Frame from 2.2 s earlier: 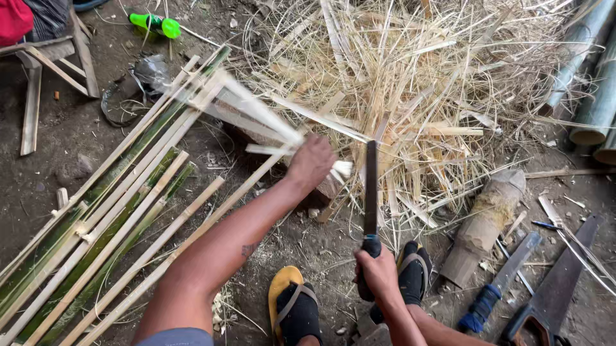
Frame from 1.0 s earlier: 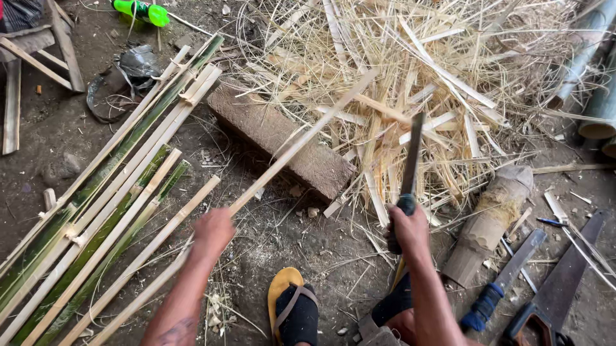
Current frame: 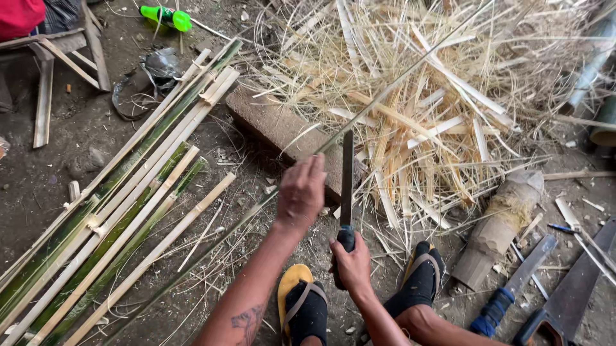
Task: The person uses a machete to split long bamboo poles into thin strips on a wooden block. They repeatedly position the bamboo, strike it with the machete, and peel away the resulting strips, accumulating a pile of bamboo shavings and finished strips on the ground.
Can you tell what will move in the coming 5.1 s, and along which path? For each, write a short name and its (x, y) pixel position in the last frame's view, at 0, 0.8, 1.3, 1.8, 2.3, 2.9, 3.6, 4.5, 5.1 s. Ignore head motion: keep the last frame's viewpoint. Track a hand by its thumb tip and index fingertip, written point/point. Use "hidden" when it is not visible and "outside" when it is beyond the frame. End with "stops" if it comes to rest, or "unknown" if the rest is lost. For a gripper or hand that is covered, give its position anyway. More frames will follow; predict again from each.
machete with dark handle: (346, 197) (345, 183) (329, 190) (342, 174) (316, 182) (278, 223) (371, 144) (435, 113) (385, 152)
long thin bamboo strip: (308, 163) (295, 170) (337, 125) (343, 127) (347, 127) (352, 131) (342, 138) (358, 132) (401, 97)
left hand: (322, 171)/(318, 157) (285, 171)/(283, 158) (202, 240)/(199, 233) (242, 221)/(234, 220) (227, 231)/(224, 242) (240, 227)/(239, 237) (220, 246)/(219, 255) (215, 263)/(217, 268) (276, 225)/(275, 238)
right hand: (333, 239)/(341, 240) (337, 241)/(351, 230) (337, 243)/(352, 230) (358, 218)/(377, 221) (337, 222)/(355, 222) (322, 246)/(340, 241) (379, 182)/(397, 189) (453, 145)/(479, 143) (422, 181)/(441, 170)

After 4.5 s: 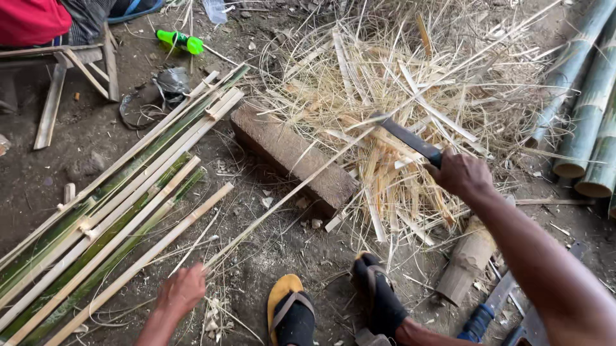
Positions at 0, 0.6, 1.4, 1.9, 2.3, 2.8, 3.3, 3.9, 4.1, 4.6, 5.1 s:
machete with dark handle: (409, 140) (365, 172) (314, 191) (318, 181) (364, 146) (385, 130) (317, 177) (335, 157) (285, 217) (322, 184) (318, 187)
long thin bamboo strip: (342, 154) (378, 125) (344, 138) (333, 148) (346, 139) (339, 144) (336, 152) (308, 172) (317, 164) (316, 170) (312, 168)
left hand: (197, 275)/(198, 281) (260, 238)/(259, 251) (249, 231)/(244, 239) (242, 230)/(239, 240) (248, 229)/(244, 241) (200, 272)/(186, 285) (275, 211)/(272, 219) (226, 241)/(227, 254) (242, 227)/(241, 235) (223, 237)/(221, 250) (201, 250)/(200, 258)
right hand: (425, 169)/(448, 168) (398, 200)/(414, 191) (356, 213)/(368, 207) (344, 211)/(358, 213) (378, 182)/(391, 186) (401, 157)/(418, 166) (342, 215)/(358, 217) (361, 186)/(372, 189) (325, 237)/(336, 233) (362, 209)/(370, 206) (360, 210)/(370, 206)

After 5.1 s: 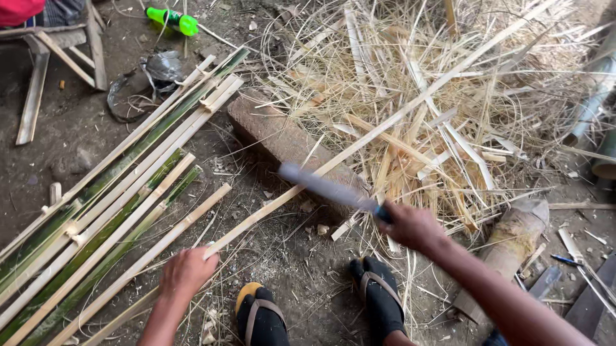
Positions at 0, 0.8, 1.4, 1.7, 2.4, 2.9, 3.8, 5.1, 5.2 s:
machete with dark handle: (333, 191) (312, 202) (331, 194) (401, 138) (343, 172) (395, 141) (369, 155) (364, 168) (436, 127)
long thin bamboo strip: (327, 167) (337, 164) (329, 170) (327, 169) (313, 176) (302, 185) (311, 176) (308, 182) (311, 183)
left hand: (206, 254)/(205, 263) (273, 218)/(265, 228) (240, 237)/(232, 250) (218, 249)/(212, 262) (235, 232)/(230, 243) (201, 255)/(199, 264) (211, 249)/(207, 251) (206, 255)/(203, 260) (196, 266)/(194, 271)
right hand: (380, 220)/(391, 214) (346, 244)/(368, 241) (376, 224)/(393, 221) (417, 178)/(431, 188) (372, 212)/(386, 216) (405, 179)/(421, 192) (394, 192)/(412, 198) (402, 206)/(413, 208) (440, 169)/(455, 182)

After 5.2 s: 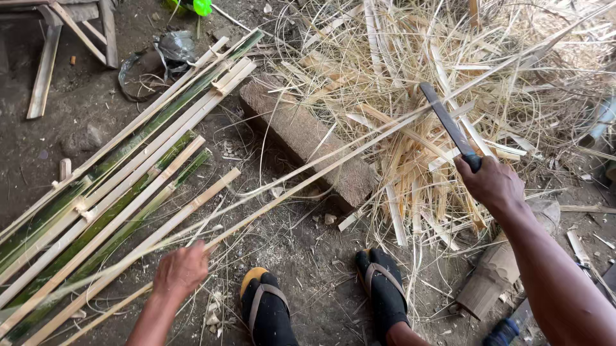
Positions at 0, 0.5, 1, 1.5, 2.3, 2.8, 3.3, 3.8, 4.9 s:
machete with dark handle: (449, 125) (323, 187) (322, 193) (412, 147) (367, 158) (354, 166) (422, 132) (320, 184) (391, 140)
long thin bamboo strip: (318, 176) (303, 181) (297, 185) (301, 179) (317, 172) (321, 174) (319, 178) (306, 184) (306, 171)
left hand: (201, 253)/(199, 258) (265, 211)/(258, 219) (232, 232)/(219, 248) (195, 243)/(185, 260) (266, 214)/(259, 216) (254, 223)/(252, 233) (216, 247)/(215, 250) (260, 219)/(255, 227) (262, 194)/(251, 210)
right hand: (450, 168)/(463, 182) (346, 238)/(367, 239) (361, 227)/(378, 227) (451, 177)/(462, 176) (398, 202)/(418, 198) (382, 208)/(398, 209) (434, 166)/(449, 181) (347, 234)/(367, 228) (401, 178)/(421, 189)

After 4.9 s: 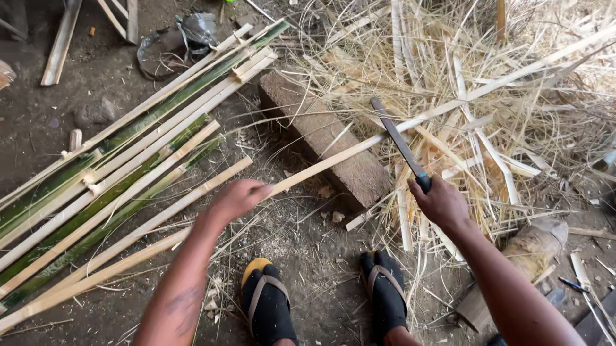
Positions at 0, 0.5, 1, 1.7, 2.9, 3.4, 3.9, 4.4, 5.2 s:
machete with dark handle: (400, 144) (413, 149) (375, 162) (354, 179) (311, 212) (328, 201) (386, 166) (311, 217) (408, 149)
long thin bamboo strip: (313, 170) (326, 179) (331, 172) (321, 180) (308, 189) (305, 184) (313, 182) (302, 193) (287, 196)
left hand: (267, 190)/(254, 206) (239, 231)/(238, 239) (224, 237)/(221, 249) (277, 210)/(273, 220) (266, 213)/(264, 225) (232, 225)/(224, 242) (267, 209)/(259, 213) (265, 211)/(260, 222) (228, 232)/(221, 235)
right hand: (409, 183)/(426, 195) (430, 189)/(440, 196) (392, 201)/(410, 206) (386, 220)/(404, 219) (350, 247)/(368, 246) (375, 234)/(392, 232) (401, 219)/(417, 226) (360, 245)/(376, 241) (423, 188)/(434, 200)

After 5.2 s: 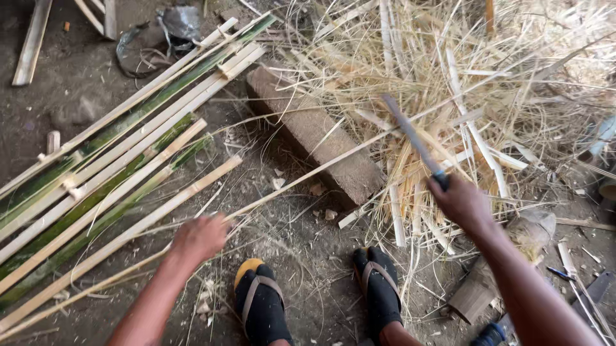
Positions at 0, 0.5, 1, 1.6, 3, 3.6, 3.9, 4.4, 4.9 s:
machete with dark handle: (415, 140) (315, 203) (323, 177) (383, 159) (468, 128) (336, 182) (393, 164) (408, 152) (437, 127)
long thin bamboo strip: (289, 185) (291, 187) (283, 181) (280, 181) (285, 189) (291, 193) (280, 202) (261, 213) (255, 211)
left hand: (229, 221)/(222, 223) (270, 204)/(263, 216) (234, 211)/(226, 225) (204, 221)/(189, 237) (204, 235)/(200, 237) (282, 199)/(278, 208) (243, 223)/(236, 233) (206, 247)/(199, 248) (213, 244)/(205, 259)
right hand: (429, 181)/(440, 194) (356, 236)/(376, 233) (366, 221)/(379, 220) (400, 193)/(412, 198) (467, 174)/(485, 189) (360, 235)/(380, 234) (401, 214)/(418, 222) (421, 200)/(436, 207) (450, 177)/(464, 188)

